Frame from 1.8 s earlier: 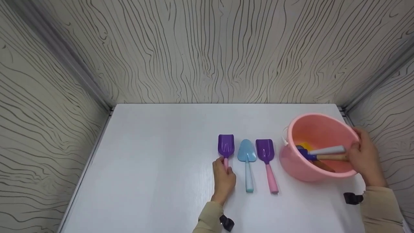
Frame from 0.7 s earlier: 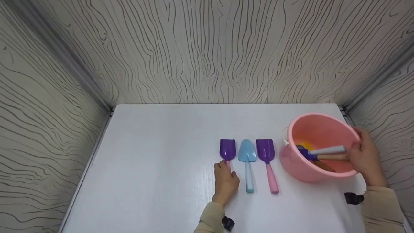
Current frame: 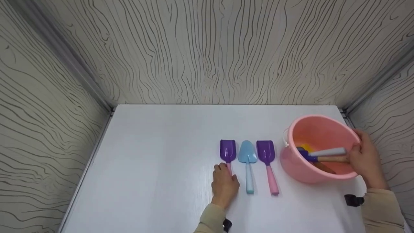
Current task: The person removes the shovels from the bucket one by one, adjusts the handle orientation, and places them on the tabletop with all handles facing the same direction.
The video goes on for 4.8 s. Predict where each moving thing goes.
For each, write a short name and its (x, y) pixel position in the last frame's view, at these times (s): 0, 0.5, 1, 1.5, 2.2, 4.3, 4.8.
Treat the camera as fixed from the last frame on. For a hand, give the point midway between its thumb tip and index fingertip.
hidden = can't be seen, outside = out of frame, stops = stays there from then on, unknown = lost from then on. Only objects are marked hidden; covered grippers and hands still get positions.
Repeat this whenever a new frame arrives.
left hand: (235, 176) (238, 168) (260, 155) (292, 149) (330, 163) unknown

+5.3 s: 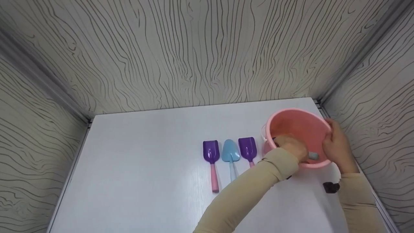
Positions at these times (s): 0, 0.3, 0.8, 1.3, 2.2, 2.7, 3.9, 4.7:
dark blue shovel with wooden handle: hidden hidden hidden (298, 131) (258, 137) (215, 150) (189, 163) (189, 166)
left hand: (305, 164) (293, 158) (296, 151) (296, 149) (263, 146) (224, 157) (201, 170) (200, 173)

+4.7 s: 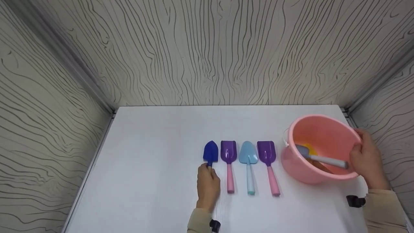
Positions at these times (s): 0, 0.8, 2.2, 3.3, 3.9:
left hand: (216, 172) (215, 175) (223, 167) (303, 146) (325, 158)

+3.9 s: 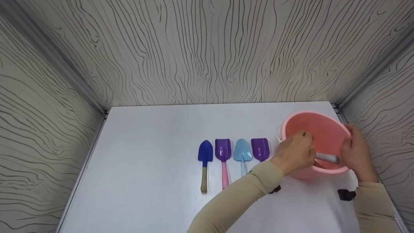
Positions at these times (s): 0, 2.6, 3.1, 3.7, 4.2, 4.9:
yellow shovel with wooden handle: (317, 164) hidden hidden hidden hidden (302, 130)

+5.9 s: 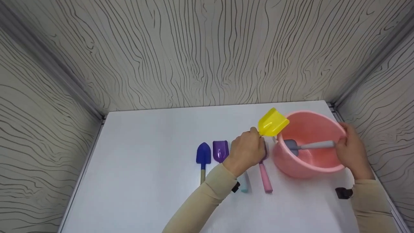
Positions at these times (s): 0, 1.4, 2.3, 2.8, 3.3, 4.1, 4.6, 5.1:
yellow shovel with wooden handle: (263, 133) (224, 148) (196, 156) (186, 159) (181, 163) stops
left hand: (267, 146) (232, 158) (205, 164) (196, 167) (190, 171) stops

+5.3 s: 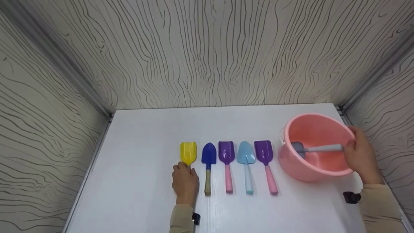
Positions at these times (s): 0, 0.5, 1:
left hand: (195, 173) (199, 164) (240, 153)

